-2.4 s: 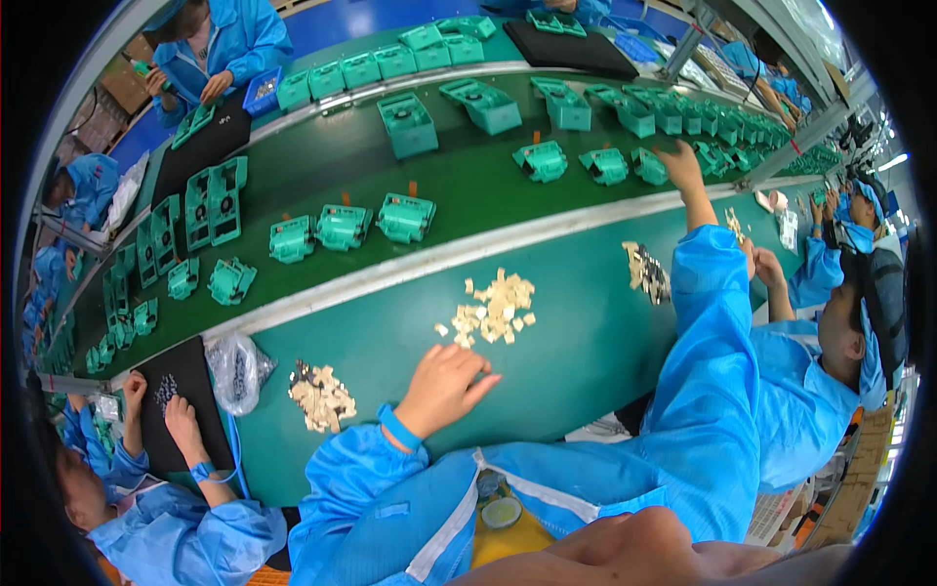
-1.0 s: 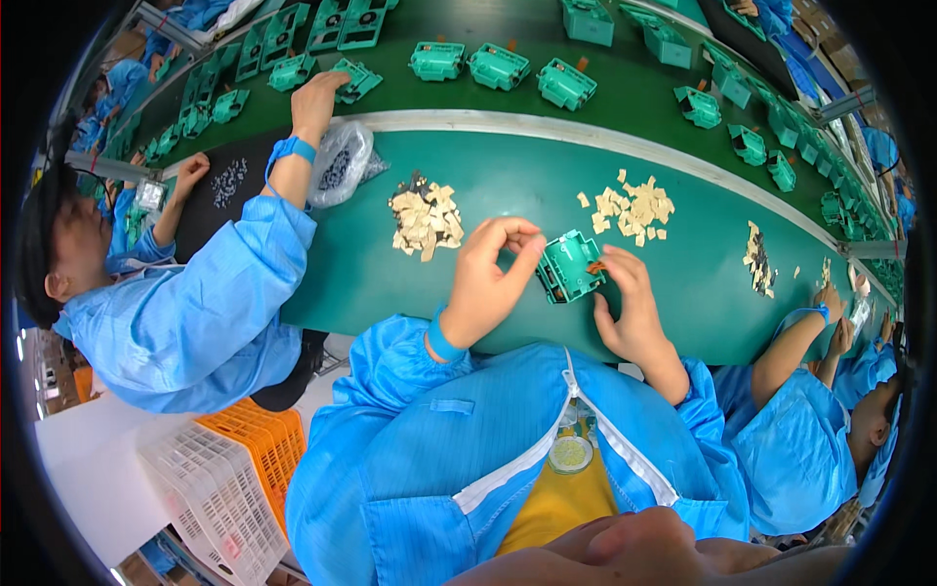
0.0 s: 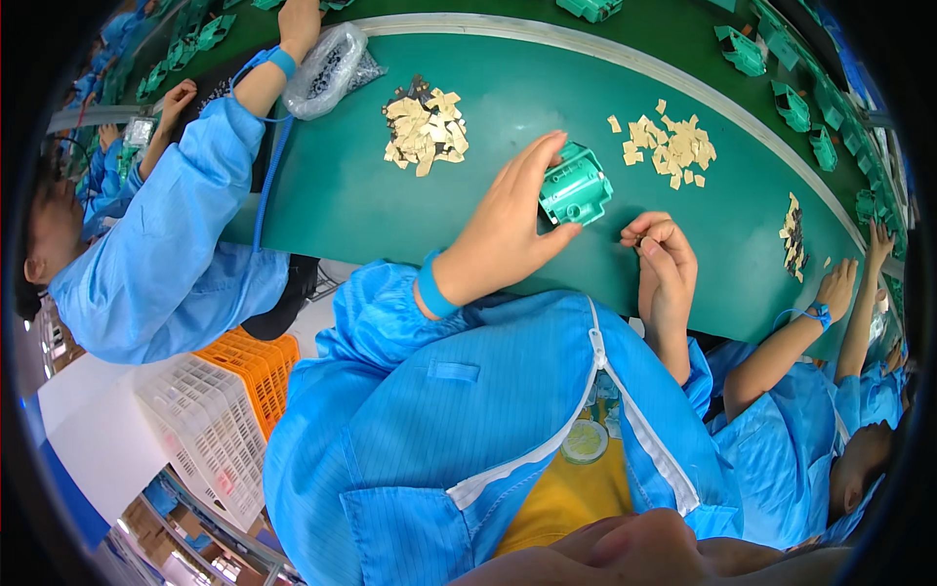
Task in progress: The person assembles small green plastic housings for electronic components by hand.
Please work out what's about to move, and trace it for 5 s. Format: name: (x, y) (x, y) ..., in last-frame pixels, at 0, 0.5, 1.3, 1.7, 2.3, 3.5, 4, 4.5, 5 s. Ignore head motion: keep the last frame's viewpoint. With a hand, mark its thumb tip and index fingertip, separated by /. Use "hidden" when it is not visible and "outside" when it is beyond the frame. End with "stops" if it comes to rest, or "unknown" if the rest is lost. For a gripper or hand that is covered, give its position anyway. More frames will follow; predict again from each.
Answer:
green plastic housing: (575, 188) (577, 210) (577, 228) (577, 227) (576, 226) (567, 227) (558, 231) (551, 234) (541, 231)
small black flex cable: (640, 243) (628, 252) (617, 255) (612, 251) (608, 250) (600, 251) (593, 246) (576, 257) (559, 256)
left hand: (571, 228)/(560, 137) (579, 255)/(601, 208) (572, 254)/(594, 216) (571, 253)/(591, 216) (573, 252)/(590, 215) (566, 253)/(581, 218) (563, 264)/(577, 213) (542, 272)/(563, 226) (526, 269)/(545, 219)
right hand: (644, 242)/(647, 249) (628, 254)/(638, 257) (607, 261)/(624, 260) (602, 254)/(617, 254) (597, 254)/(613, 254) (597, 254)/(609, 259) (591, 252)/(600, 252) (579, 264)/(580, 267) (572, 265)/(574, 265)

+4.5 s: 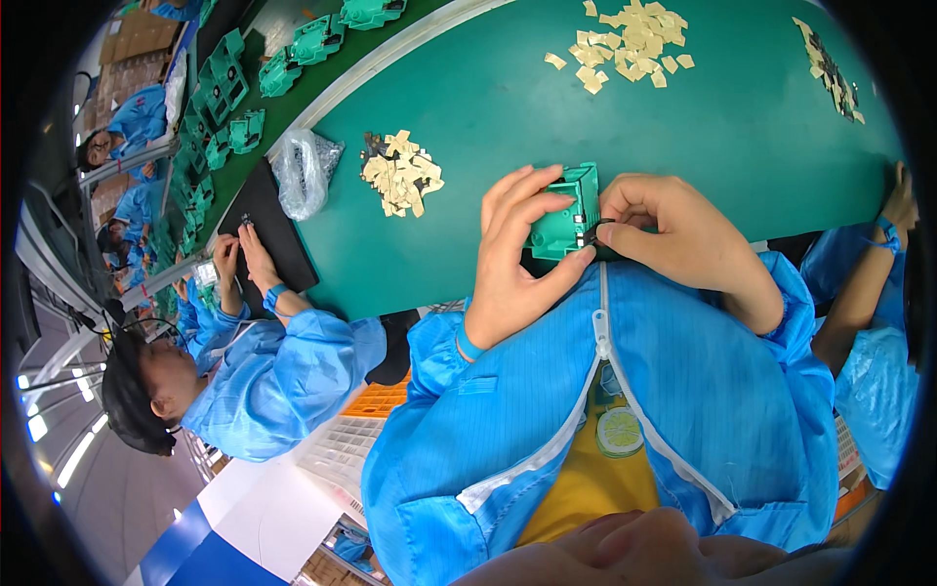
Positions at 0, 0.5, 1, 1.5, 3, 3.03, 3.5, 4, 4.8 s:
small black flex cable: (597, 227) (575, 236) (571, 237) stops
left hand: (578, 254)/(567, 201) (559, 258)/(546, 203) (557, 260)/(543, 204) (556, 261)/(542, 206) (553, 257)/(539, 214) (553, 256)/(539, 215) (558, 258)/(534, 221) (560, 259)/(532, 221) (562, 260)/(534, 212)
right hand: (602, 235)/(609, 234) (591, 241)/(599, 237) (588, 245)/(599, 242) (589, 243)/(602, 242) (582, 246)/(594, 246) stops

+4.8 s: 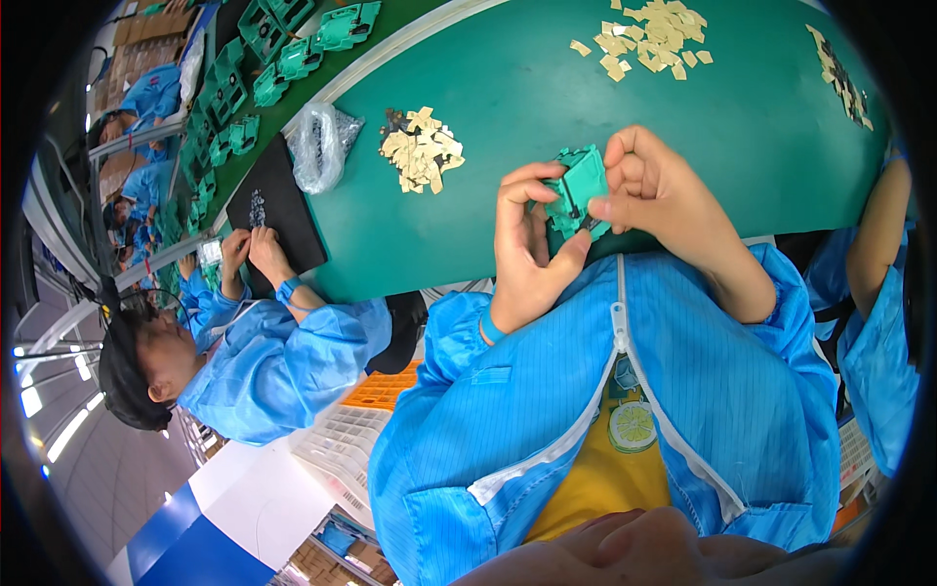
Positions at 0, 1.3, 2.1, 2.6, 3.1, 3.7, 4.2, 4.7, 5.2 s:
green plastic housing: (577, 192) (529, 15) outside stops
black adhesive patch with yellow backing: hidden hidden hidden hidden (429, 147) (480, 128) (634, 44) (643, 48) (654, 29)
left hand: (582, 241)/(557, 189) (610, 186)/(589, 147) (600, 184)/(590, 156) (464, 108)/(467, 96) (445, 157)/(425, 146) (502, 136)/(478, 121) (623, 43)/(627, 35) (614, 41)/(610, 30) (447, 127)/(441, 115)
right hand: (595, 206)/(606, 175) (598, 3)/outside outside (658, 8)/(651, 3) (650, 27)/(645, 23) (655, 34)/(648, 29) (644, 50)/(641, 42) (659, 53)/(653, 55) (671, 41)/(657, 31)

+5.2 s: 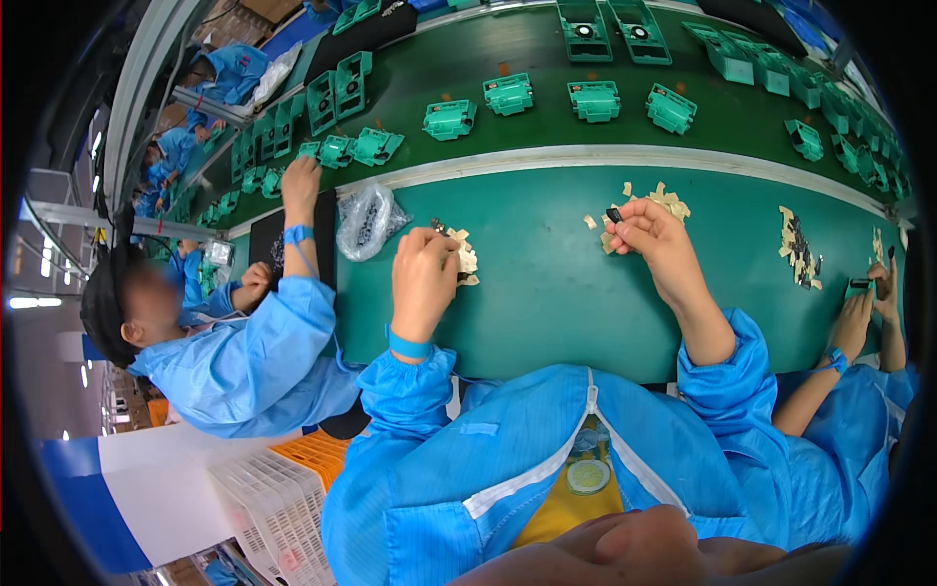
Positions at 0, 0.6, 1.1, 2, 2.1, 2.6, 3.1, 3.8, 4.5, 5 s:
small black flex cable: hidden (610, 210) (633, 223) (639, 225) (640, 224) (645, 229) (647, 232) (653, 229) (657, 229) (687, 213)
black adhesive patch with yellow backing: (613, 214) (622, 227) (636, 225) hidden hidden hidden hidden hidden hidden hidden
left hand: (450, 251)/(449, 241) (605, 216)/(603, 204) (622, 232)/(631, 218) (626, 222)/(619, 203) (632, 229)/(630, 216) (638, 235)/(639, 228) (639, 237)/(639, 231) (645, 236)/(645, 232) (641, 232)/(638, 230) (633, 221)/(631, 220)
right hand: (621, 225)/(616, 215) (628, 230)/(624, 219) (644, 225)/(631, 218) (646, 231)/(639, 228) (647, 230)/(639, 228) (653, 231)/(652, 231) (656, 232)/(656, 234) (661, 231)/(658, 236) (667, 229)/(664, 235) (689, 209)/(683, 214)

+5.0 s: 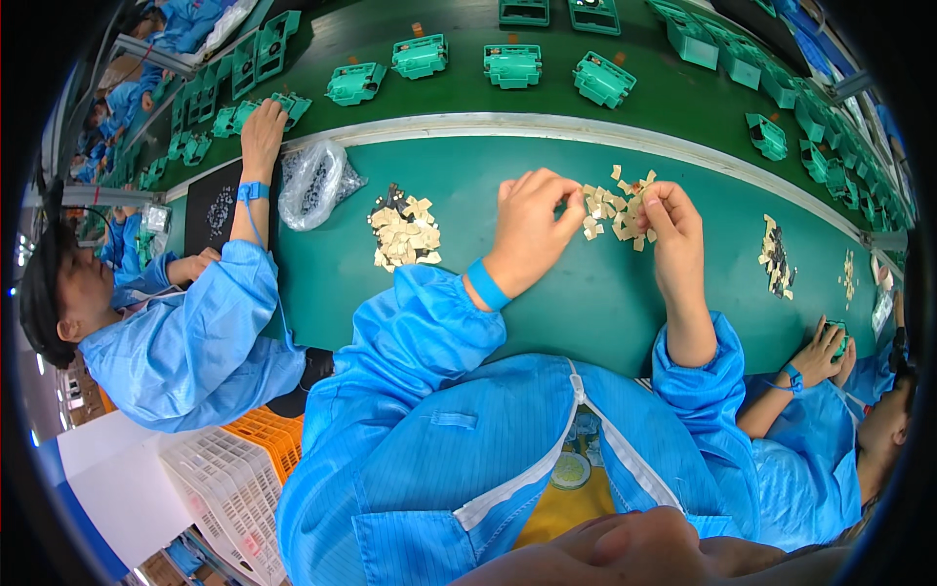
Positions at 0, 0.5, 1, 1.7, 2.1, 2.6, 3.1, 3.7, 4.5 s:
small black flex cable: (643, 199) (627, 190) (626, 202) (604, 209) (605, 207) (603, 211) (608, 213) (618, 211) (623, 221)
left hand: (579, 201)/(576, 200) (595, 215)/(593, 210) (594, 213)/(591, 211) (597, 219)/(601, 204) (593, 216)/(593, 208) (595, 217)/(597, 209) (599, 220)/(601, 212) (604, 216)/(606, 207) (608, 228)/(620, 221)
right hand: (646, 196)/(638, 200) (637, 196)/(629, 196) (633, 198)/(626, 198) (614, 214)/(612, 210) (616, 211)/(619, 206) (612, 215)/(615, 210) (616, 218)/(617, 213) (637, 211)/(638, 209) (631, 209)/(629, 234)

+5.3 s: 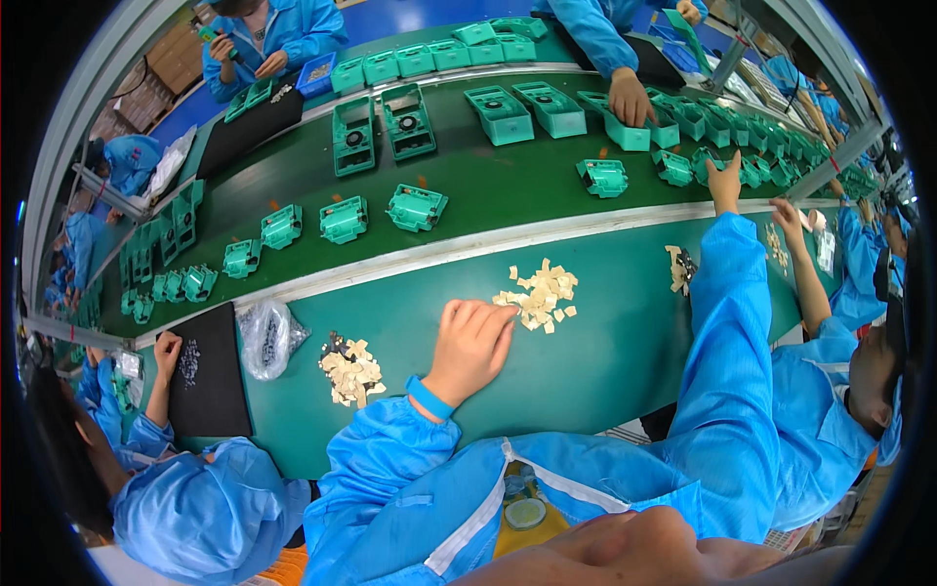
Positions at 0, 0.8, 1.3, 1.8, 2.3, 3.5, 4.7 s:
green plastic housing: (706, 166) (497, 417) (502, 413) (517, 403) (514, 405) (516, 404) (511, 412)
small black flex cable: (518, 309) (452, 340) (563, 357) (562, 399) (559, 409) (555, 411) (544, 415)
left hand: (508, 324)/(514, 311) (444, 357)/(437, 337) (510, 441)/(506, 377) (531, 435)/(508, 380) (528, 431)/(513, 378) (525, 424)/(512, 382) (524, 438)/(507, 384)
right hand: (710, 159)/(739, 148) (509, 399)/(477, 333) (559, 381)/(560, 357) (561, 399)/(567, 401) (554, 414)/(564, 409) (548, 417)/(560, 414) (546, 417)/(555, 416)

